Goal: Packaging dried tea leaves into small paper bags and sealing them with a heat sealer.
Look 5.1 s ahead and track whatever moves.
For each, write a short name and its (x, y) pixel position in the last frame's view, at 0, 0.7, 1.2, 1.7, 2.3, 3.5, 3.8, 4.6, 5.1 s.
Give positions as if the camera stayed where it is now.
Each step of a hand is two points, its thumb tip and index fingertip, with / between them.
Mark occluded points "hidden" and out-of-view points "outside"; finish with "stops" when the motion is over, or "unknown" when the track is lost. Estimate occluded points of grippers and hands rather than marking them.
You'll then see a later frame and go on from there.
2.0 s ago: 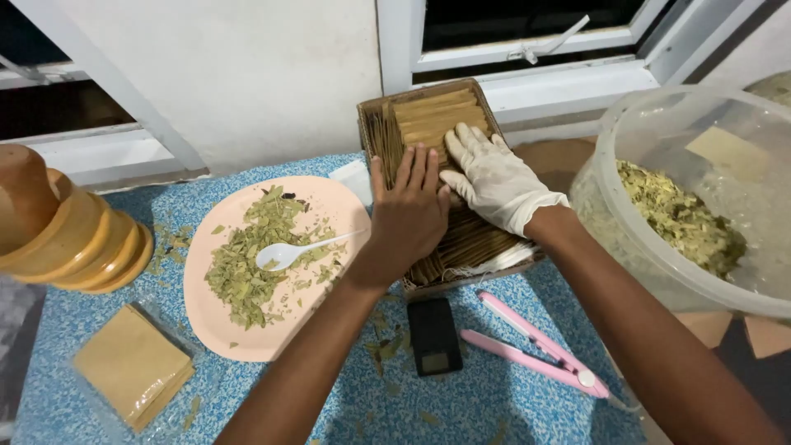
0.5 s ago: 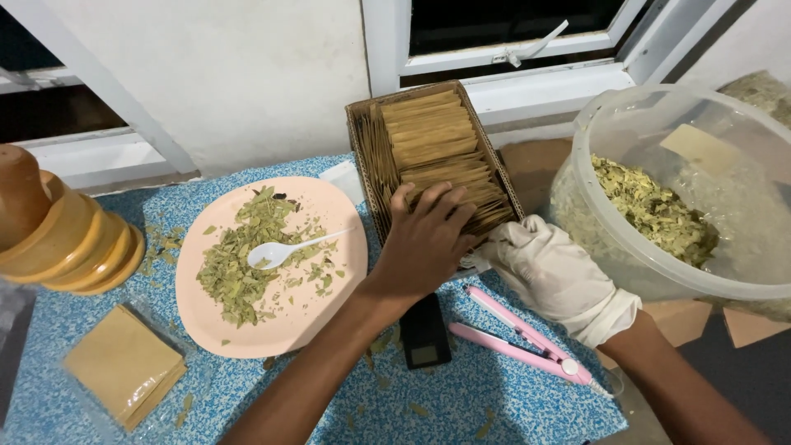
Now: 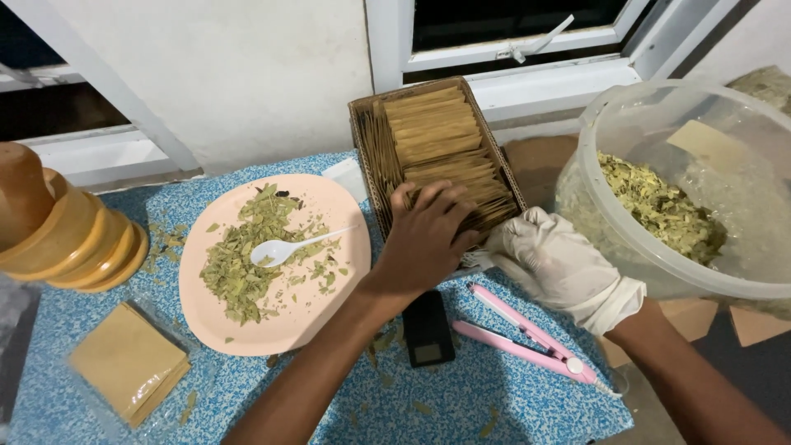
white tea filter bag: hidden (489, 245) (499, 227) (404, 277) (323, 312) (322, 340) (334, 340) (335, 342) (337, 329)
left hand: (479, 230)/(470, 207) (486, 252)/(487, 227) (485, 254)/(482, 198) (402, 278)/(381, 292) (314, 309)/(311, 302) (310, 338)/(317, 334) (312, 341)/(323, 338) (332, 341)/(339, 329) (326, 334)/(330, 323)
right hand: (494, 261)/(496, 253) (494, 252)/(495, 245) (528, 211)/(511, 200) (417, 254)/(423, 245) (311, 325)/(324, 335) (320, 352)/(328, 336) (322, 343)/(326, 336) (317, 351)/(316, 341) (347, 324)/(338, 317)

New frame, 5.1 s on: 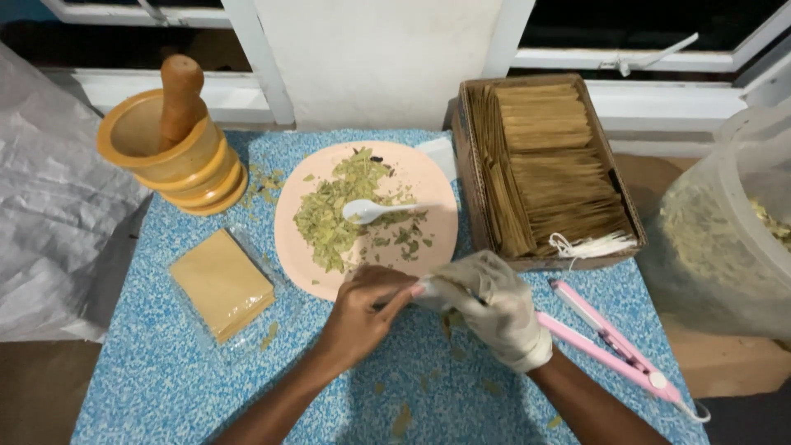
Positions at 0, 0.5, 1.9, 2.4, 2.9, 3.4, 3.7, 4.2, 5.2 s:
white tea filter bag: (428, 293) (420, 281) (407, 291) (416, 299) (419, 299) (421, 300) (422, 299) (418, 299) (413, 301)
pink heat sealer: (607, 345) (607, 345) (466, 281) (472, 294) stops
left hand: (415, 295)/(421, 286) (400, 282)/(404, 266) (399, 280)/(412, 274) (403, 288)/(421, 278) (399, 291)/(417, 281) (401, 292)/(417, 283) (406, 289)/(420, 281) (408, 290)/(417, 284) (407, 289)/(414, 288)
right hand: (436, 290)/(434, 280) (545, 333)/(579, 276) (415, 306)/(441, 251) (431, 308)/(454, 273) (435, 302)/(457, 281) (437, 300)/(463, 290) (437, 302)/(461, 291) (447, 298)/(457, 284) (443, 302)/(464, 285)

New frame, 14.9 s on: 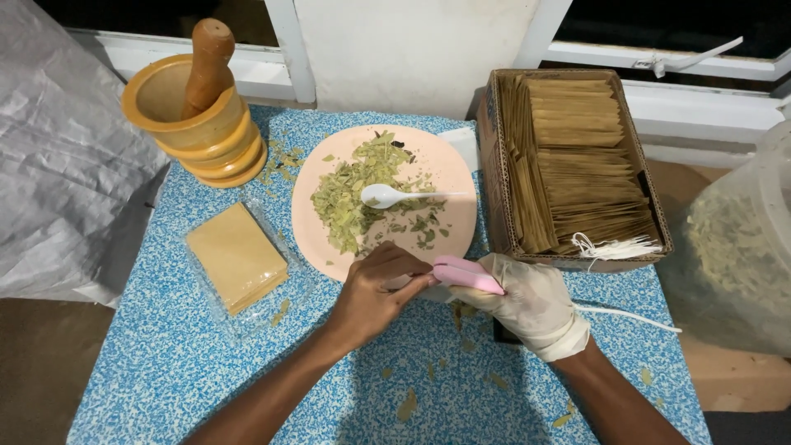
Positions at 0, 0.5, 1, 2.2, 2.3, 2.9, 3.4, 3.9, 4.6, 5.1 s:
white tea filter bag: (434, 293) (434, 291) (434, 292) (430, 266) (430, 266) (425, 247) (429, 245) (431, 258) (414, 245) (381, 204)
pink heat sealer: (494, 283) (494, 281) (495, 281) (588, 325) (604, 334) (616, 345) stops
left hand: (432, 274)/(431, 271) (434, 275)/(432, 270) (433, 275)/(432, 272) (423, 270)/(420, 253) (422, 269)/(420, 254) (414, 256)/(412, 250) (416, 253)/(411, 246) (431, 269)/(429, 261) (405, 253)/(412, 248) (374, 216)/(380, 210)
right hand: (461, 289)/(479, 275) (461, 285)/(481, 272) (458, 286)/(478, 271) (534, 338)/(569, 280) (554, 340)/(584, 285) (536, 336)/(569, 286) (422, 252)/(428, 246) (422, 267)/(432, 266) (428, 244)/(452, 225) (331, 299)/(325, 306)

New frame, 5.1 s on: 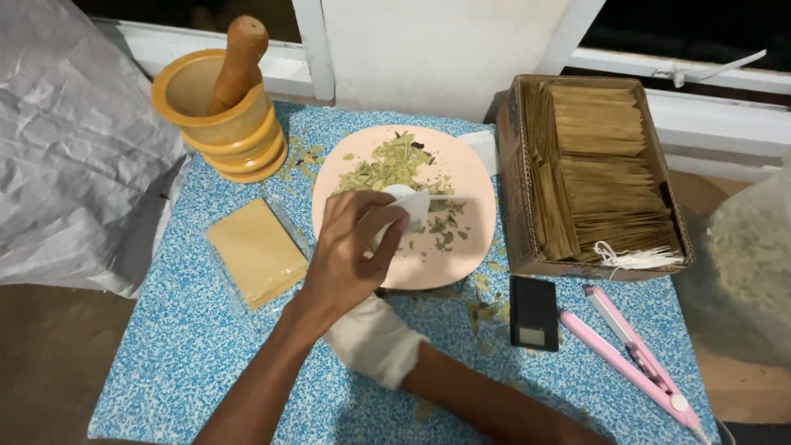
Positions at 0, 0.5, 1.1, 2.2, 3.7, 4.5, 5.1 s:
white tea filter bag: (407, 213) (420, 215) (432, 228) (446, 265) (449, 278) hidden hidden
brown paper pouch: hidden hidden (267, 268) (446, 327) (452, 323) (457, 336) (458, 340)
left hand: (399, 225)/(406, 219) (413, 224)/(422, 220) (423, 231)/(431, 228) (449, 281)/(449, 270) (447, 290)/(446, 288) (461, 309)/(458, 306) (466, 314)/(457, 308)
right hand: (350, 303)/(344, 311) (339, 304)/(335, 311) (339, 320)/(336, 330) (472, 289)/(464, 276) (462, 294)/(460, 283) (475, 301)/(481, 313) (480, 307)/(470, 305)

